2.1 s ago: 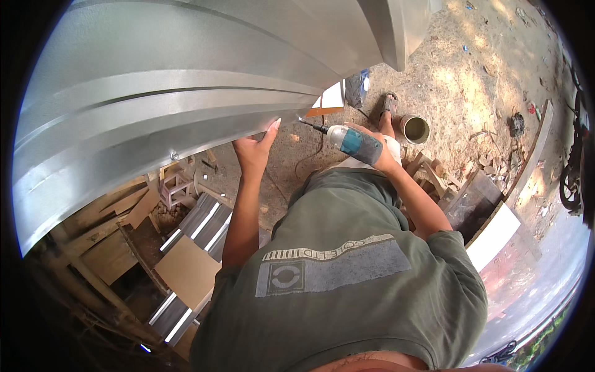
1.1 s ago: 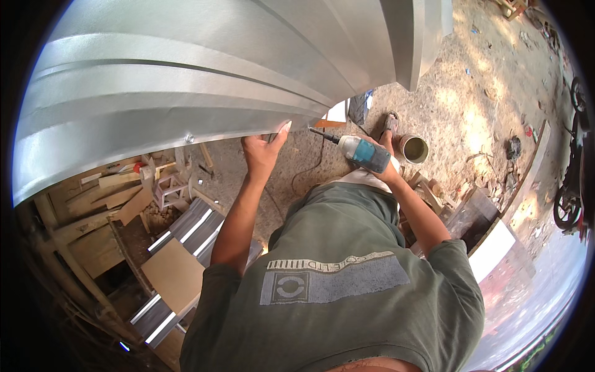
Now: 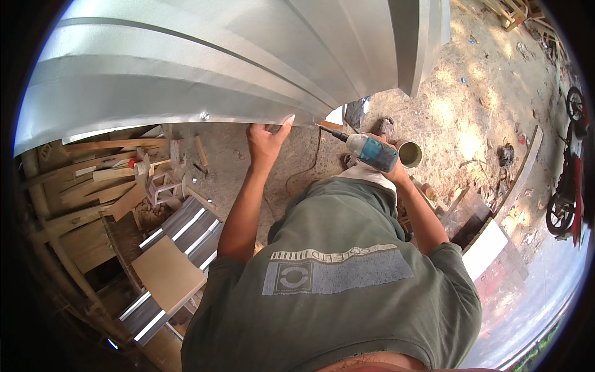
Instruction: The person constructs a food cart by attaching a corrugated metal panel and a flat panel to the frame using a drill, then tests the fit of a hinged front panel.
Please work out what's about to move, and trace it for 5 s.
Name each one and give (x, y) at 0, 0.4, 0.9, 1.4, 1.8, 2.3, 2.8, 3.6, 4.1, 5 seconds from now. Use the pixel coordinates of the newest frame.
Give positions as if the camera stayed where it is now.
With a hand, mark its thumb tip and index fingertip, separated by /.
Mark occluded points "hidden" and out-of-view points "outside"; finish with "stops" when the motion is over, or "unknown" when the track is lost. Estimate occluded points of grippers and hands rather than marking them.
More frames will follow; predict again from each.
corrugated metal panel: (251, 56) (247, 54) (287, 28) (187, 13) (187, 13) (187, 13) (194, 5) outside outside (152, 82)
teal cordless drill: (373, 153) (390, 167) (384, 184) (370, 168) (376, 160) (373, 167) (368, 165) (389, 153) (371, 169) (386, 165)
left hand: (289, 121)/(284, 113) (291, 118)/(284, 110) (294, 120)/(275, 103) (258, 152)/(261, 133) (219, 131)/(229, 128) (221, 129)/(202, 85) (245, 120)/(218, 100) (244, 117)/(216, 100) (242, 117)/(213, 101) (228, 139)/(195, 129)
right hand: (369, 159)/(366, 139) (381, 180)/(382, 150) (371, 199)/(367, 152) (351, 191)/(349, 133) (359, 183)/(361, 135) (341, 181)/(354, 121) (329, 180)/(332, 151) (348, 176)/(357, 140) (333, 187)/(338, 157) (352, 182)/(357, 148)

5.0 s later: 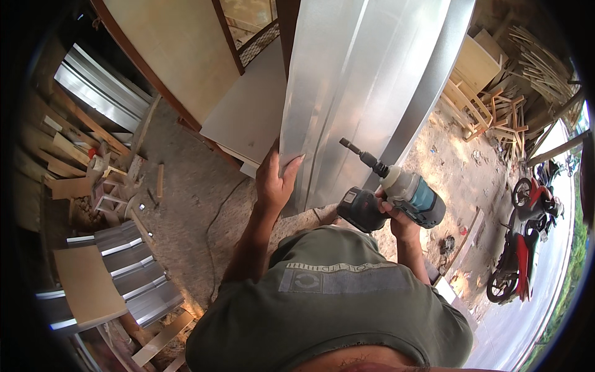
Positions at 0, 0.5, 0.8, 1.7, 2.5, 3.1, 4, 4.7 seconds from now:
corrugated metal panel: (358, 93) (346, 14) outside hidden (237, 34) (238, 42) (258, 35) (260, 30)
teal cordless drill: (404, 195) (525, 288) hidden outside hidden hidden hidden hidden
left hand: (296, 158)/(279, 137) (237, 215)/(224, 209) (192, 247)/(181, 233) unknown
right hand: (384, 205)/(386, 187) (401, 220)/(404, 194) (444, 202)/(449, 169) unknown

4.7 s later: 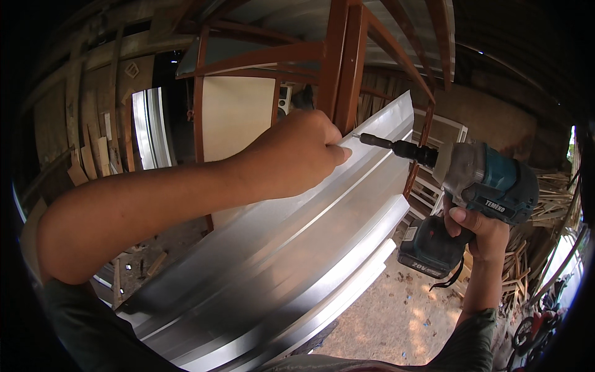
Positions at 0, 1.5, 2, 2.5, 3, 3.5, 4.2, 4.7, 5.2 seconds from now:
corrugated metal panel: (297, 256) (359, 256) (357, 268) (355, 279) (325, 255) (260, 297) (193, 283) (99, 239) (53, 222)
left hand: (347, 154)/(326, 167) (314, 150)/(301, 170) unknown
right hand: (456, 212)/(462, 177) (522, 349)/(543, 326) unknown

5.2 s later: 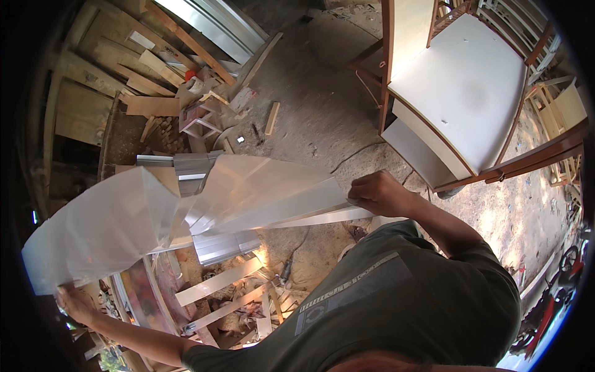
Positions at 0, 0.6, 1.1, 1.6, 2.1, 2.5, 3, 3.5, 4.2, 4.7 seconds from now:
corrugated metal panel: (195, 205) (172, 184) (178, 107) (187, 41) (211, 5) outside (225, 9) (224, 15) (225, 19) (228, 23)
left hand: (60, 288)/(57, 277) (69, 285)/(69, 282) (72, 208)/(70, 215) (103, 92)/(104, 96) (158, 35)/(159, 37) (186, 24)/(187, 25) (207, 26)/(207, 28) (209, 31)/(209, 34) (211, 39)/(212, 40) (247, 39)/(247, 42)
right hand: (356, 202)/(358, 199) (254, 122)/(253, 120) (231, 66)/(230, 67) (235, 20)/(233, 20) outside outside outside outside outside outside

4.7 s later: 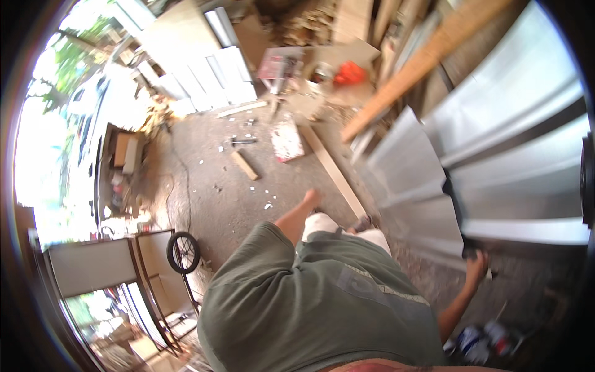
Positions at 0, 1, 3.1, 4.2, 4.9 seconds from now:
corrugated metal panel: (418, 191) (339, 197) stops
left hand: (321, 201)/(321, 196) (227, 225)/(232, 229) (164, 174)/(168, 177) (170, 185)/(175, 184) (156, 184)/(162, 182)
right hand: (470, 261)/(479, 251) (257, 135)/(265, 124) (130, 145)/(136, 149) (131, 149)/(133, 148) (123, 166)/(126, 169)

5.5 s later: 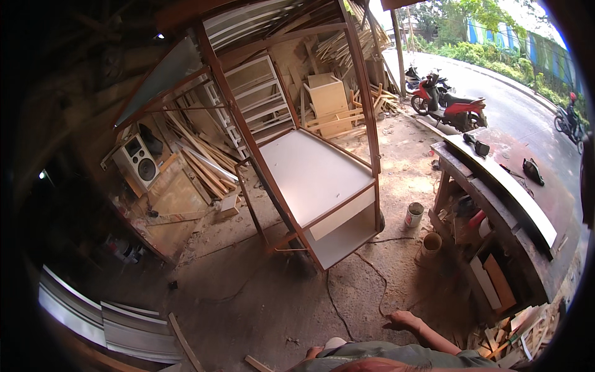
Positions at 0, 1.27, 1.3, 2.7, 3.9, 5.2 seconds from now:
hinged brown-framed cart panel: (160, 79) hidden hidden hidden (167, 92) (150, 111)
left hand: (325, 346)/(322, 353) (283, 345)/(285, 351) (280, 345)/(281, 351) (233, 319)/(238, 323) (206, 275)/(210, 278) (127, 126)/(113, 119)
right hand: (381, 328)/(388, 322) (310, 329)/(312, 323) (307, 330)/(308, 325) (218, 237)/(221, 233) (160, 71)/(164, 47) (173, 97)/(175, 94)

